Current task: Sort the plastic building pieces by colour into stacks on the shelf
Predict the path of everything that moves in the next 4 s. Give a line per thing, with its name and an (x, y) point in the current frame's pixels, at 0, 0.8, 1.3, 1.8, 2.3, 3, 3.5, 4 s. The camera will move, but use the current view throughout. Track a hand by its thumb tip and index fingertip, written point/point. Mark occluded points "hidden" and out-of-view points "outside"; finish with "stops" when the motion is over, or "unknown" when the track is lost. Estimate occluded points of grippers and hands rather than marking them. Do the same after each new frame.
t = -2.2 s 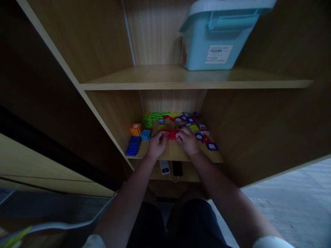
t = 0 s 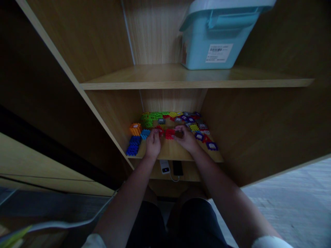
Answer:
red plastic building piece: (159, 129) (159, 129) (162, 131) (165, 132) (168, 132) (169, 135) (168, 132) (169, 131)
left hand: (156, 130)/(161, 132) (157, 130)/(162, 133) (162, 132)/(163, 130) (163, 133)/(164, 130) (168, 134)/(163, 132) (166, 135)/(162, 136) (163, 133)/(160, 133) (163, 136)/(162, 133)
right hand: (173, 136)/(176, 129) (172, 136)/(175, 130) (173, 136)/(172, 130) (171, 138)/(170, 134) (175, 133)/(172, 134) (168, 143)/(169, 134) (171, 138)/(171, 132) (172, 135)/(174, 129)

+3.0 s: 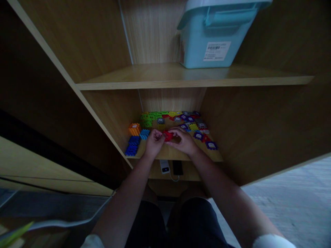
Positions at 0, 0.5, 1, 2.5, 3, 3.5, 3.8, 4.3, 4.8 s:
right hand: (167, 143)/(168, 134) (170, 138)/(170, 132) (172, 135)/(173, 129) (174, 134)/(174, 129) (183, 130)/(189, 128) (191, 128)/(199, 127) (190, 128)/(198, 126) (192, 129)/(198, 127) (192, 129)/(201, 122)

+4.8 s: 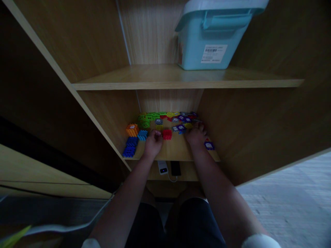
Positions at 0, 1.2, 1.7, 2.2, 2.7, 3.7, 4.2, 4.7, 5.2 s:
red plastic building piece: hidden hidden (198, 124) (195, 119) (166, 130) (162, 132) stops
left hand: (160, 137)/(161, 135) (159, 137)/(160, 135) (159, 137)/(160, 135) (160, 137)/(161, 135) (165, 137)/(164, 128) (163, 134)/(164, 136) stops
right hand: (189, 129)/(198, 122) (193, 130)/(195, 124) (190, 129)/(196, 125) (194, 126)/(193, 122) (175, 134)/(170, 132) (188, 124)/(194, 121) (181, 126)/(185, 122) (188, 125)/(193, 124) (187, 126)/(193, 125)

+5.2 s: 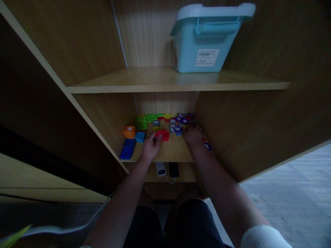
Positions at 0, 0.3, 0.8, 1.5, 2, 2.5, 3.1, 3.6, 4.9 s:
red plastic building piece: (160, 134) (160, 133) (159, 133) (157, 133) (160, 134) (157, 132) (153, 131) (153, 132) (162, 134)
red plastic building piece: hidden hidden (181, 123) (172, 130) (168, 135) (164, 135) (164, 134) (163, 134) hidden
left hand: (161, 136)/(161, 139) (161, 136)/(161, 138) (160, 136)/(160, 138) (158, 135)/(158, 130) (162, 136)/(162, 143) (158, 135)/(158, 142) (154, 133)/(157, 134) (155, 134)/(158, 134) (159, 136)/(160, 135)
right hand: (184, 127)/(190, 126) (184, 126)/(188, 123) (183, 126)/(184, 123) (178, 132)/(175, 133) (171, 138)/(166, 138) (165, 141)/(162, 134) (168, 136)/(168, 134) (167, 137)/(167, 135) (167, 137)/(165, 132)

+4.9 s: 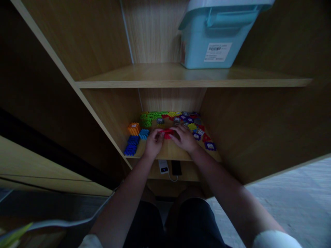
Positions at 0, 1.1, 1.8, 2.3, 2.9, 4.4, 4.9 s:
right hand: (171, 135)/(169, 130) (173, 134)/(174, 128) (172, 135)/(173, 128) (172, 135)/(172, 128) (170, 137)/(172, 128) (188, 122)/(188, 120) (190, 116)/(190, 117)

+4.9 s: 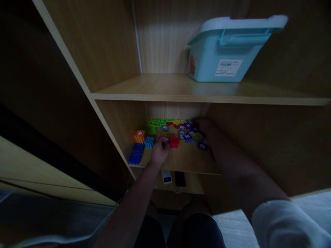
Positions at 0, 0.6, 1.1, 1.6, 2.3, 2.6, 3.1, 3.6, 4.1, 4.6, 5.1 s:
red plastic building piece: hidden hidden (199, 123) (200, 127) (184, 136) (179, 140) (175, 139) stops
left hand: (166, 144)/(168, 141) (167, 144)/(168, 141) (167, 144)/(168, 141) (166, 143)/(169, 141) (176, 145)/(174, 144) (175, 145)/(175, 147) (171, 142)/(170, 148) (169, 141)/(168, 147) (170, 141)/(168, 148) (167, 143)/(168, 142) (169, 145)/(169, 141)
right hand: (196, 125)/(195, 126) (195, 125)/(196, 126) (200, 123)/(199, 123) (204, 125)/(202, 124) (190, 134)/(187, 132) (184, 139)/(180, 136) (191, 135)/(187, 134) (185, 137)/(184, 134) (177, 145)/(178, 140) stops

